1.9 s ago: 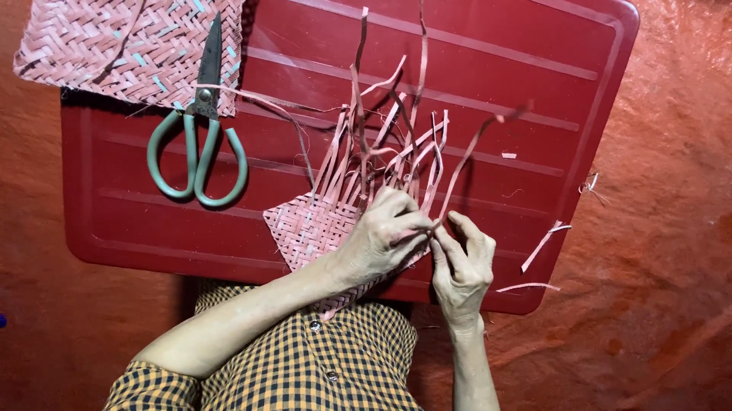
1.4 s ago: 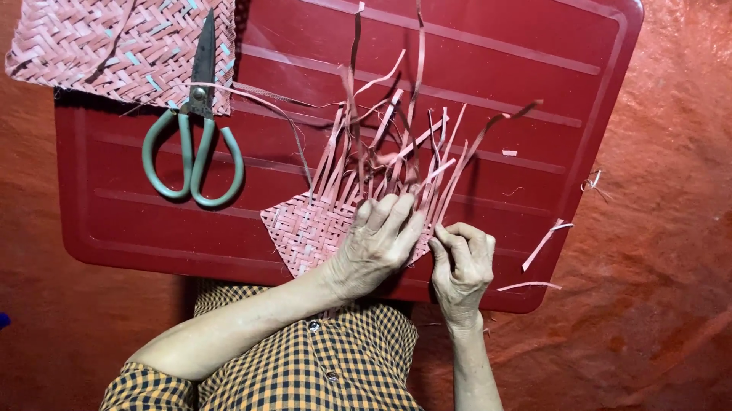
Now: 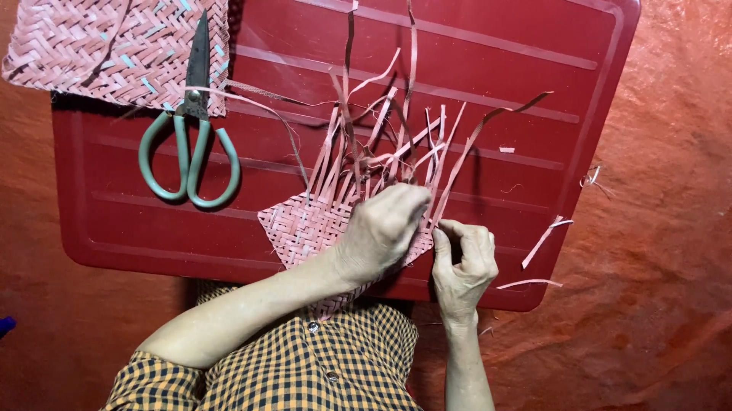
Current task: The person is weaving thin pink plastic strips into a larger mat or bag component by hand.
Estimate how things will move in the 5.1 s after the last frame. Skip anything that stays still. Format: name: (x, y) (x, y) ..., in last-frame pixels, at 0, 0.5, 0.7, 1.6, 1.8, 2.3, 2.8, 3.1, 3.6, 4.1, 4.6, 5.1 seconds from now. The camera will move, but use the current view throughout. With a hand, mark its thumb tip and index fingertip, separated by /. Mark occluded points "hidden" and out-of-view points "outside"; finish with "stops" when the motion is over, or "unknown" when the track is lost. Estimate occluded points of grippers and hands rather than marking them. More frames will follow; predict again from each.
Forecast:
left hand: (420, 210)/(429, 205) (426, 216)/(433, 167) (429, 214)/(455, 190) (409, 262)/(423, 262) (403, 218)/(423, 208) (413, 235)/(418, 244) (405, 236)/(405, 234) (408, 236)/(405, 239) (400, 241)/(404, 238) (366, 236)/(387, 230) (411, 201)/(419, 154) (421, 181)/(415, 138)
right hand: (435, 226)/(442, 221) (438, 225)/(443, 223) (439, 226)/(444, 225) (432, 241)/(439, 229) (431, 244)/(439, 231) (436, 244)/(439, 243) (429, 244)/(437, 235) (442, 241)/(446, 232) (411, 239)/(411, 228) (419, 234)/(420, 237) stops

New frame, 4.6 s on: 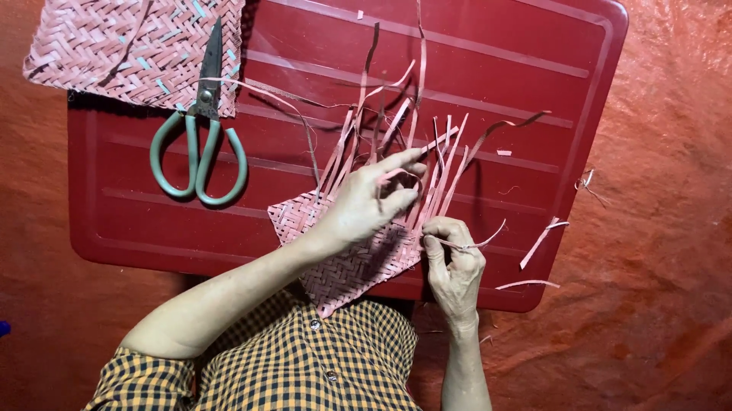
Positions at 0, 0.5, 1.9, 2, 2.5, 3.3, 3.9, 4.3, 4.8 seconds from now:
left hand: (414, 198)/(422, 153) (423, 179)/(418, 138) (408, 254)/(403, 249) (401, 265)/(395, 262) (390, 221)/(394, 216) (383, 236)/(401, 227) (397, 244)/(412, 232) (355, 210)/(337, 190) (345, 209)/(360, 204)
right hand: (427, 232)/(425, 233) (427, 233)/(424, 232) (421, 233)/(418, 233) (420, 230)/(416, 231) (420, 232)/(428, 220) (438, 230)/(442, 222) (424, 234)/(426, 222) (409, 239)/(416, 231) (379, 220)/(385, 208)

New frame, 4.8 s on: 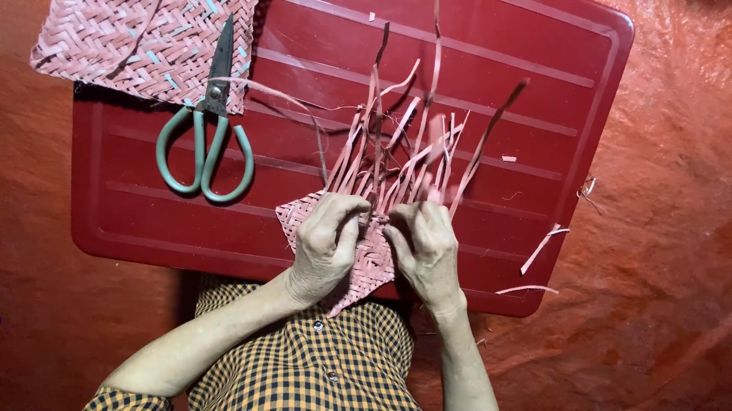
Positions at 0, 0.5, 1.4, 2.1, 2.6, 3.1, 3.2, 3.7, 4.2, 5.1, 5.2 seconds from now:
left hand: (352, 213)/(368, 209) (406, 201)/(407, 172) (379, 226)/(384, 209) (361, 211)/(359, 196) (370, 208)/(379, 196) (357, 217)/(368, 203) (357, 208)/(368, 185) (362, 225)/(368, 210) (369, 221)/(368, 212) (371, 213)/(371, 209) (370, 213)/(370, 209)
right hand: (385, 225)/(391, 213) (403, 218)/(407, 219) (390, 231)/(395, 225) (386, 239)/(397, 226) (388, 234)/(393, 230) (387, 234)/(394, 233) (388, 232)/(395, 233) (389, 230)/(395, 231) (391, 230)/(397, 219) (404, 230)/(403, 223) (401, 233)/(404, 224)

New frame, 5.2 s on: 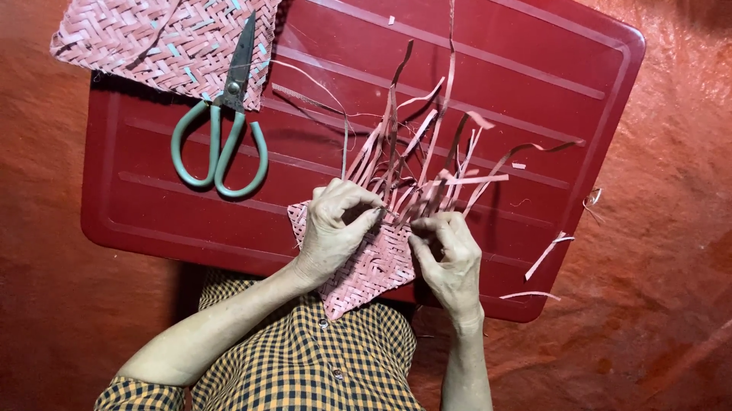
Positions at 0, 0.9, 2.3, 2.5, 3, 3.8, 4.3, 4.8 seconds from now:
left hand: (380, 214)/(381, 210) (373, 217)/(372, 215) (411, 220)/(421, 213) (403, 214)/(410, 214) (409, 221)/(420, 215) (387, 249)/(402, 237) (380, 226)/(384, 215) (374, 230)/(378, 231)
right hand: (410, 235)/(413, 226) (425, 229)/(421, 222) (441, 236)/(445, 224) (438, 237)/(444, 226) (437, 240)/(440, 232) (420, 245)/(419, 237) (411, 241)/(409, 234) (411, 242)/(411, 235)

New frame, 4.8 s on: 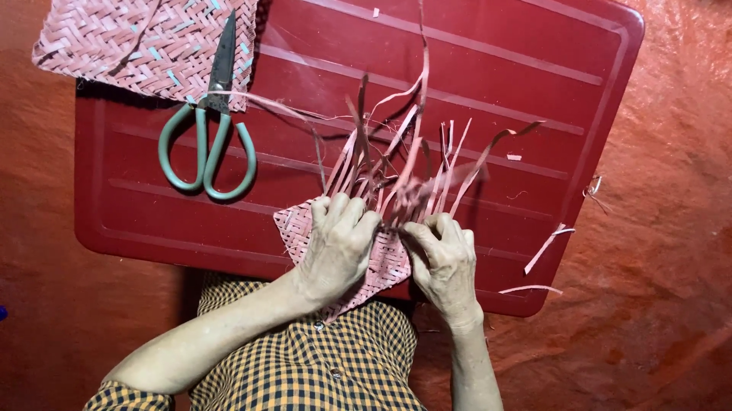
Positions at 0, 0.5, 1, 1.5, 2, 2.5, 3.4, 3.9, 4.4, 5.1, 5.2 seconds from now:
left hand: (365, 228)/(370, 229) (349, 221)/(362, 194) (366, 235)/(361, 223) (357, 231)/(358, 225) (369, 226)/(378, 224) (370, 218)/(376, 207) (351, 194)/(354, 173) (357, 196)/(354, 183) (345, 221)/(353, 220) (348, 215)/(361, 190) (348, 220)/(356, 200)
right hand: (403, 239)/(403, 232) (403, 237)/(402, 235) (403, 240)/(398, 237) (409, 243)/(398, 241) (405, 246)/(400, 243) (404, 245)/(399, 242) (373, 242)/(396, 242) (361, 223)/(400, 237) (364, 219)/(399, 233) (379, 219)/(401, 241) (377, 221)/(401, 243)

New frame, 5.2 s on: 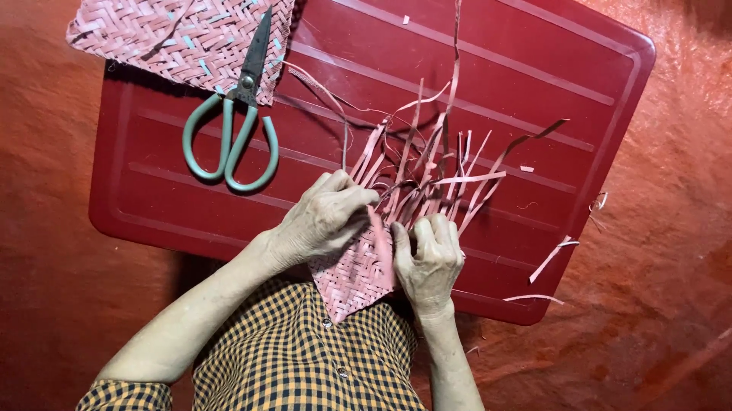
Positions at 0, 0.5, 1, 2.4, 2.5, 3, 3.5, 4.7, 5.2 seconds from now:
left hand: (364, 219)/(374, 200) (373, 216)/(376, 192) (320, 194)/(331, 171) (371, 238)/(376, 232) (404, 250)/(414, 243) (410, 246)/(433, 242) (423, 252)/(450, 248) (368, 240)/(375, 220) (346, 181)/(349, 184)
right hand: (394, 222)/(416, 245) (395, 223)/(415, 246) (394, 225)/(412, 247) (399, 227)/(412, 248) (412, 235)/(414, 248) (482, 238)/(487, 227) (469, 229)/(476, 217) (379, 209)/(368, 200) (364, 223)/(347, 203)

